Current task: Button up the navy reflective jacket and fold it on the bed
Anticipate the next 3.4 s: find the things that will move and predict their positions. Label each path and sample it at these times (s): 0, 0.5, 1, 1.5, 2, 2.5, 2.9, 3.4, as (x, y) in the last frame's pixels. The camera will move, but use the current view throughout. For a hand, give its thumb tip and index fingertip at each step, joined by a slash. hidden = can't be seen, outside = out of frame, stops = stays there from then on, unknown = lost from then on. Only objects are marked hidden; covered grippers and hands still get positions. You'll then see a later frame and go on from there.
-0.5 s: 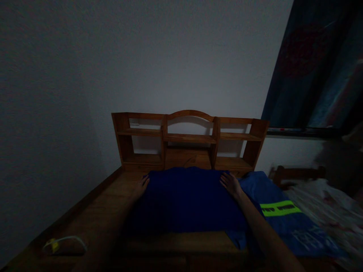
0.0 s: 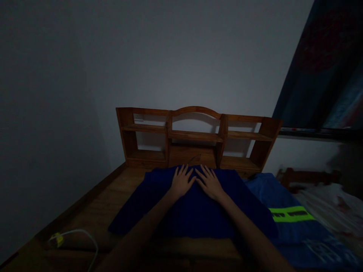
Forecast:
left hand: (193, 178)/(192, 169) (159, 181)/(161, 175) (194, 216)/(196, 201) (160, 197)/(164, 187) (167, 181)/(169, 173) (150, 198)/(155, 191) (146, 249)/(153, 227) (149, 254)/(156, 254)
right hand: (199, 181)/(197, 171) (237, 189)/(237, 179) (204, 215)/(199, 200) (232, 201)/(230, 188) (222, 184)/(221, 176) (231, 197)/(229, 187) (237, 244)/(231, 218) (207, 240)/(197, 229)

